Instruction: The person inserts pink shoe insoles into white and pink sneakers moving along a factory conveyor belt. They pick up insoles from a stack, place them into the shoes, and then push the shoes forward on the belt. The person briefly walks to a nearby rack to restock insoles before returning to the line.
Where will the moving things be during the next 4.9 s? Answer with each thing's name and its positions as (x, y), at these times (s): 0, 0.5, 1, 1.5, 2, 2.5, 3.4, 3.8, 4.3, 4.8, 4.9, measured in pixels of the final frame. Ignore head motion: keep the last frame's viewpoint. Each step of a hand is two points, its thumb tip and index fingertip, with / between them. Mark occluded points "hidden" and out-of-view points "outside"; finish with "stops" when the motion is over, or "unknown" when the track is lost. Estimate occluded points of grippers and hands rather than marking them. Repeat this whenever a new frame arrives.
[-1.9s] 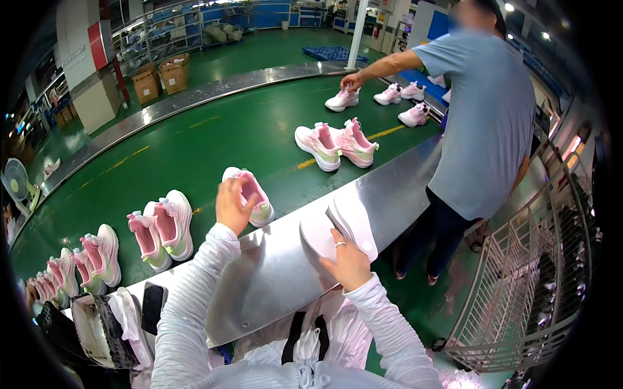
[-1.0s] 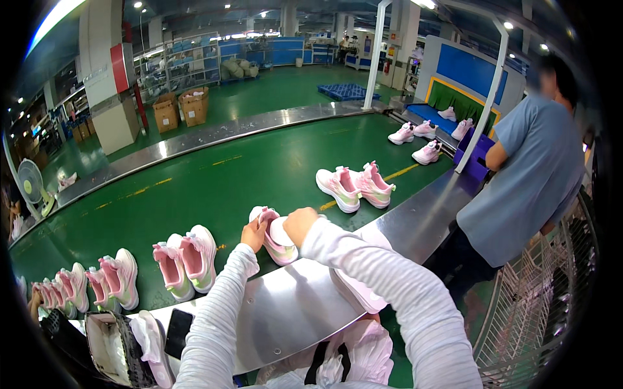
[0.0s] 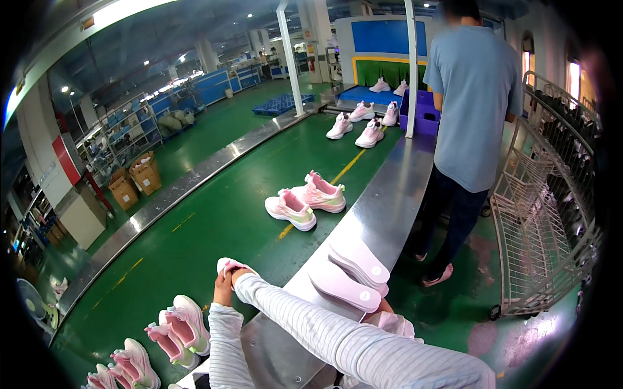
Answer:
white and pink sneaker: (232, 268) (234, 269) (244, 281) (242, 288) (239, 287) (236, 291) (196, 297) stops
white and pink sneaker: (291, 210) (291, 210) (288, 208) (266, 251) (258, 266) (258, 266) (256, 279) (256, 278) (250, 278) (239, 270) (234, 274)
pink insole: (359, 259) (359, 259) (359, 259) (359, 259) (361, 255) (361, 262) (279, 270) (264, 269) hidden hidden hidden
left hand: (227, 270)/(232, 266) (224, 267)/(230, 263) (247, 286)/(243, 282) (245, 288)/(242, 281) (244, 308)/(248, 302) (235, 310)/(237, 306) (243, 271)/(224, 254) (239, 265)/(240, 265) (232, 266)/(232, 271) (226, 272)/(227, 275) (225, 273)/(226, 274)
right hand: (233, 286)/(232, 281) (236, 287)/(235, 283) (309, 223)/(306, 201) (277, 259)/(276, 255) (360, 254)/(362, 236) (362, 269)/(368, 242) (271, 266)/(274, 274) (265, 271)/(261, 272) (240, 277)/(248, 275) (230, 282)/(234, 282) (228, 283)/(232, 282)

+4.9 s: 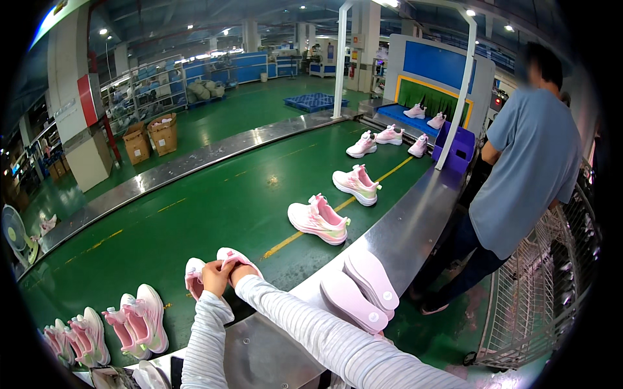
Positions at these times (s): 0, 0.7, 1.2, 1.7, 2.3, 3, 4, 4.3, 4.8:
white and pink sneaker: (238, 265) (255, 289) (244, 281) (245, 279) (208, 291) stops
white and pink sneaker: (317, 220) (317, 220) (317, 220) (317, 220) (310, 231) (266, 268) (261, 272) (244, 272) (245, 257)
left hand: (231, 263)/(231, 264) (239, 272)/(237, 269) (241, 282)/(236, 278) (228, 297)/(228, 295) (320, 246)/(315, 229) (277, 279)/(272, 277) (252, 262)/(249, 257) (241, 268)/(243, 260) (243, 264)/(246, 257)
right hand: (229, 272)/(232, 272) (299, 299)/(293, 287) (334, 302)/(338, 279) (334, 297)/(338, 274) (344, 314)/(350, 294) (359, 317)/(363, 290) (266, 273)/(269, 271) (241, 271)/(245, 269) (243, 270)/(247, 265)

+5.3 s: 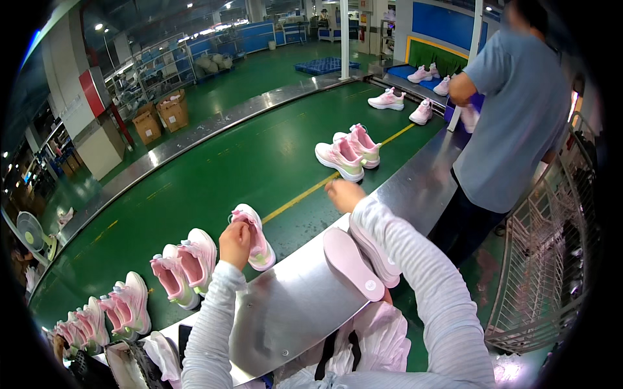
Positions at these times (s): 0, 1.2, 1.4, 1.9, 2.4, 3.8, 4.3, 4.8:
white and pink sneaker: (253, 236) (238, 252) (241, 249) (217, 247) stops
white and pink sneaker: (339, 159) (275, 224) (278, 221) (280, 224) (274, 229) (255, 223) (269, 232) (255, 238)
pink insole: (375, 253) (375, 253) (365, 245) (370, 243) (284, 230) hidden hidden hidden
left hand: (245, 229)/(245, 228) (235, 268)/(234, 269) (241, 272)/(241, 270) (271, 217)/(261, 205) (258, 211)/(254, 216) (247, 218)/(244, 224) (264, 225)/(265, 225) (256, 256)/(252, 258)
right hand: (329, 193)/(327, 192) (315, 240)/(315, 228) (372, 249)/(382, 229) (379, 250)/(390, 226) (290, 221)/(292, 227) (245, 229)/(249, 228) (326, 290)/(321, 286) (327, 303)/(322, 301)

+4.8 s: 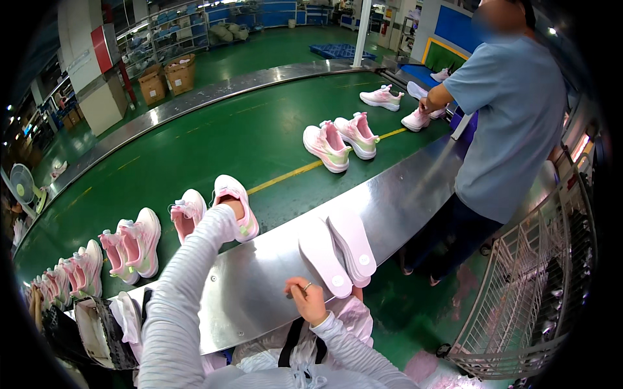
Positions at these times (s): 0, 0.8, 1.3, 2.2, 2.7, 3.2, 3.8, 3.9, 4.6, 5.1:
white and pink sneaker: (236, 207) (236, 214) (226, 210) (207, 204) stops
white and pink sneaker: (326, 146) (326, 146) (326, 146) (326, 146) (326, 146) (311, 150) (263, 196) (259, 200) (241, 202) (232, 181)
left hand: (234, 225)/(229, 227) (222, 221)/(221, 212) (215, 273)/(208, 267) (202, 254)/(184, 233) (307, 186)/(307, 161) (316, 170)/(315, 151) (278, 210)/(274, 204) (272, 205)/(270, 198) (239, 180)/(241, 177) (231, 185)/(236, 180)
right hand: (292, 287)/(288, 283) (271, 262)/(271, 249) (254, 263)/(253, 252) (276, 260)/(279, 238) (313, 270)/(319, 252) (313, 271)/(317, 258) (323, 272)/(336, 246) (323, 274)/(333, 250) (247, 202)/(251, 200) (228, 195)/(236, 190)

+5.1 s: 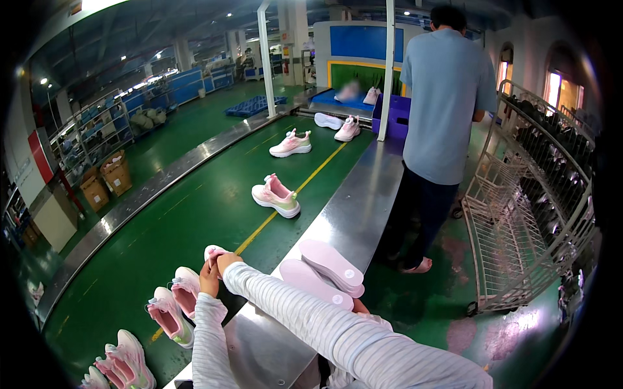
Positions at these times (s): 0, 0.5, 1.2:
white and pink sneaker: (216, 257) (223, 260) (226, 285)
white and pink sneaker: (275, 195) (275, 195) (263, 199)
left hand: (214, 261)/(216, 255) (216, 263)/(218, 258) (214, 278)/(215, 274)
right hand: (216, 271)/(221, 265) (221, 276)/(223, 271) (272, 216)/(275, 200)

